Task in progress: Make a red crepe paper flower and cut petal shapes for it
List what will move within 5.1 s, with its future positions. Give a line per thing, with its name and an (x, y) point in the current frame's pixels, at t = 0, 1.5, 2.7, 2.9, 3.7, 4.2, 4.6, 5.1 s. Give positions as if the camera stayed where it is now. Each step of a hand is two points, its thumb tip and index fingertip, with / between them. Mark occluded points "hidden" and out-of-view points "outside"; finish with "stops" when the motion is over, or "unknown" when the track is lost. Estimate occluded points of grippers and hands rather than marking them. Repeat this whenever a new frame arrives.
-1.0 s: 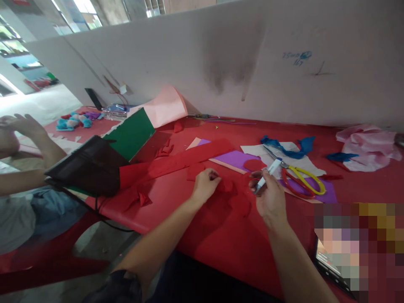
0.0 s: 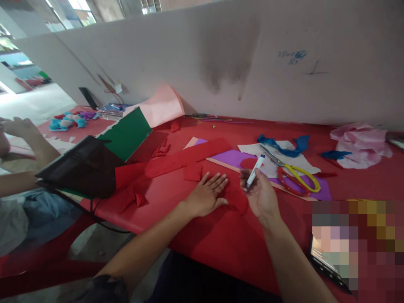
white marker with blue end: (255, 171) (244, 169) (263, 159) (267, 157) (237, 175) (235, 178) stops
left hand: (228, 200)/(229, 180) (234, 184)/(234, 194) (235, 194)/(231, 208) (223, 208)/(224, 214) (201, 185)/(215, 186) (204, 190)/(213, 190) stops
right hand: (254, 168)/(245, 172) (237, 171)/(233, 180) unknown

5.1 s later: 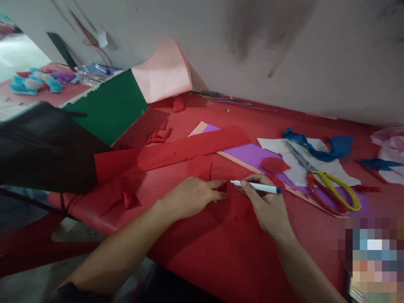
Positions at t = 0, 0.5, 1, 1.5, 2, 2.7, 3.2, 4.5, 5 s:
white marker with blue end: (257, 187) (257, 188) (251, 192) (249, 190) (252, 187) (265, 177) (290, 180) (273, 181) (274, 184)
left hand: (212, 195)/(230, 199) (211, 195)/(228, 199) (211, 195)/(227, 197) (212, 195)/(226, 198) (210, 195)/(225, 199) (208, 166)/(213, 167) (252, 155)/(243, 159) (260, 176)/(255, 175) (262, 175)/(250, 179)
right hand: (243, 181)/(245, 182) (242, 183)/(244, 184) (236, 189)/(238, 192) (237, 186)/(238, 188) (238, 183)/(241, 185) (258, 178)/(257, 168) (294, 177)/(290, 175) (282, 179)/(283, 181) (280, 183)/(277, 182)

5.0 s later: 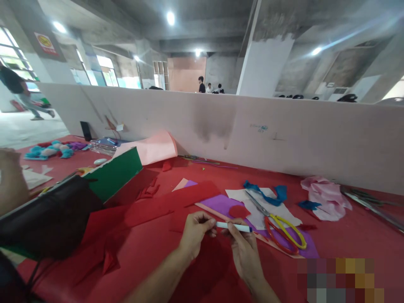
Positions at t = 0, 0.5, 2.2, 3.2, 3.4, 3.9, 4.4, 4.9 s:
white marker with blue end: (233, 226) (229, 220) (165, 185) stops
red crepe paper petal: (203, 237) (203, 237) (203, 237) (203, 237) (203, 237) (223, 256) (225, 258) (220, 240)
black-framed eyeglasses: hidden hidden outside (129, 205) (130, 205) (127, 211) stops
left hand: (219, 219)/(214, 224) (213, 215)/(216, 213) outside (118, 225)/(129, 220) (121, 227)/(132, 217) (217, 262)/(218, 254) (216, 257)/(219, 257) (219, 242)/(222, 239)
right hand: (230, 223)/(231, 224) (227, 221)/(228, 215) outside/(268, 299) outside/(229, 295) outside/(227, 298) (239, 279)/(240, 263) (240, 259)/(233, 258) (221, 240)/(220, 230)

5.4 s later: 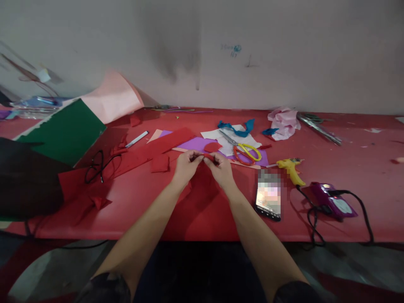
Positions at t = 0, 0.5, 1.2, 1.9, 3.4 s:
red crepe paper petal: (203, 163) (203, 161) (203, 160) (201, 158) (201, 155)

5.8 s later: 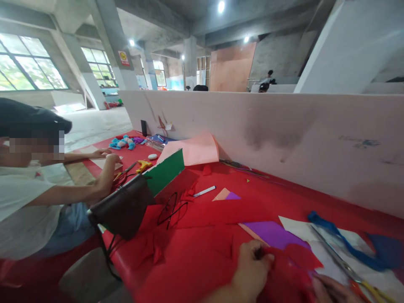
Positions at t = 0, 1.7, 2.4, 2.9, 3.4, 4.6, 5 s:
red crepe paper petal: (284, 268) hidden hidden hidden (275, 262) hidden hidden
large pale pink paper sheet: (193, 150) (190, 146) (193, 153) (193, 153) (193, 153) hidden (265, 210)

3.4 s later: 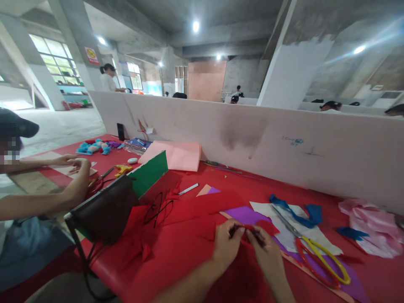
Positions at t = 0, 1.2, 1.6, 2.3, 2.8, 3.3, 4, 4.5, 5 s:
large pale pink paper sheet: (175, 156) hidden (237, 192) (242, 196) (246, 204) (233, 213) (225, 215) (230, 219) (228, 216)
scissors with yellow and red handles: (304, 242) (304, 242) (304, 242) (304, 242) (304, 242) (304, 242) (303, 239) (340, 230) (315, 281)
right hand: (248, 230)/(248, 228) (259, 235)/(258, 230) (267, 226)/(261, 224) (253, 220)/(250, 227) (242, 244)/(233, 231) (275, 255)/(262, 235) (315, 260)/(311, 243) (354, 254)/(345, 237) unknown

